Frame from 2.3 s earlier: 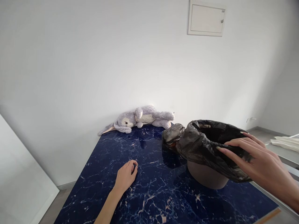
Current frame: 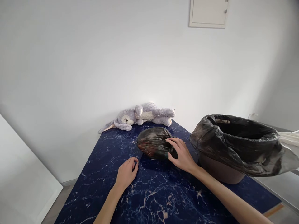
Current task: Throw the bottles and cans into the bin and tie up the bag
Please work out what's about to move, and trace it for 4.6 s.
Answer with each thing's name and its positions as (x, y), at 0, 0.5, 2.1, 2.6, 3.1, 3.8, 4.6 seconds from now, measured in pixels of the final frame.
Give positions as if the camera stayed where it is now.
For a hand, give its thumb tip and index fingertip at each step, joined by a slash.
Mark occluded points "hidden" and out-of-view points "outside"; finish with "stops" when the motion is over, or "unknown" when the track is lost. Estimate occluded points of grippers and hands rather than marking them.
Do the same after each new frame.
black plastic bag: (154, 142) (151, 149) (152, 157) (152, 156) (153, 155) (151, 155) (153, 159)
left hand: (137, 163)/(138, 164) (140, 162)/(139, 157) (163, 198)/(164, 186) unknown
right hand: (170, 152)/(166, 140) (168, 155)/(162, 151) (165, 165)/(163, 163) (164, 166)/(162, 164) (165, 166)/(163, 164) (166, 160)/(166, 160) (176, 148)/(180, 145)

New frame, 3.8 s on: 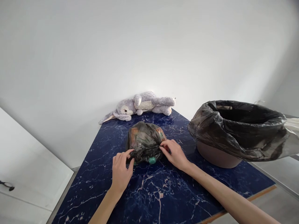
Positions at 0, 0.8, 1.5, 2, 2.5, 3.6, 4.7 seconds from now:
black plastic bag: (146, 143) (148, 147) (147, 146) (147, 145) (148, 147) (151, 157) (157, 157)
left hand: (132, 157)/(134, 152) (136, 164)/(136, 166) (145, 169)/(141, 162) (131, 154)/(131, 157) (123, 152)/(123, 155) (150, 182)/(147, 171) (154, 192)/(164, 186)
right hand: (162, 148)/(161, 148) (172, 136)/(175, 133) (156, 162)/(155, 157) (156, 158)/(155, 158) (159, 167)/(156, 172) (170, 191)/(169, 196) unknown

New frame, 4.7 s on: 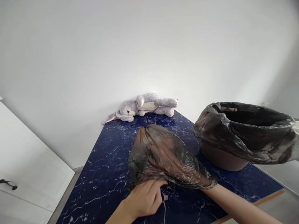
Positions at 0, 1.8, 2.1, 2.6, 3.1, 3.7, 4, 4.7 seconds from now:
black plastic bag: (161, 157) (150, 149) (150, 147) (149, 144) (147, 149) (147, 150) stops
clear water bottle with teal cap: hidden hidden hidden (132, 167) (92, 155) (98, 152) (102, 148) (96, 156)
left hand: (159, 194)/(169, 187) (130, 156)/(130, 147) (131, 156)/(131, 147) (101, 147)/(108, 153) (52, 154)/(65, 159) (102, 144)/(91, 142) (115, 150)/(102, 148) (112, 158)/(94, 154)

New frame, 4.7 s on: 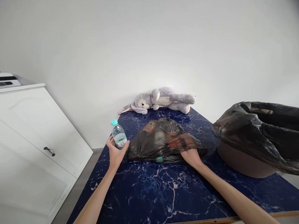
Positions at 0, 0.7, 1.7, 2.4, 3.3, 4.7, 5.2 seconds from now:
clear water bottle with teal cap: (160, 147) hidden (161, 145) hidden (128, 143) (110, 142) (108, 142)
left hand: (128, 142)/(114, 136) (159, 166)/(166, 162) (153, 155)/(154, 153) (159, 163)/(156, 144) (129, 142)/(130, 134) (116, 139)/(103, 139) (113, 138)/(101, 139)
right hand: (178, 141)/(175, 137) (174, 144)/(168, 142) (166, 157)/(156, 153) unknown

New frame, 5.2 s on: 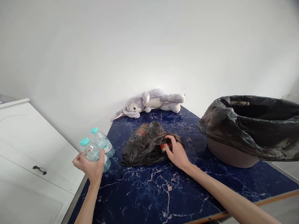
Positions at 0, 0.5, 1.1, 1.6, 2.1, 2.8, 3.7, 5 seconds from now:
orange soda can: (166, 146) (167, 145) (165, 145) (160, 141) (157, 160) (136, 161) (91, 180) (91, 179)
left hand: (104, 149)/(91, 151) (104, 149)/(79, 151) (137, 161)/(139, 160) (145, 169)/(149, 169) (141, 160)/(142, 149) (137, 165)/(133, 152) (99, 172)/(78, 171) unknown
right hand: (166, 144)/(165, 138) (168, 147)/(165, 135) (162, 147)/(168, 134) (168, 141)/(172, 131) (165, 147)/(165, 138) (160, 147)/(158, 145) (161, 152)/(161, 143) (161, 156)/(152, 150)

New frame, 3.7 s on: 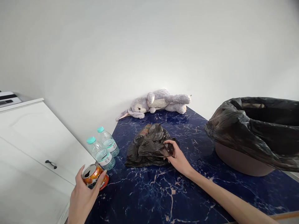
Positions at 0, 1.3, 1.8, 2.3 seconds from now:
black plastic bag: (150, 146) (153, 142) stops
right hand: (165, 153)/(165, 144) (165, 158)/(156, 150) (162, 163)/(154, 158) (162, 160)/(156, 152)

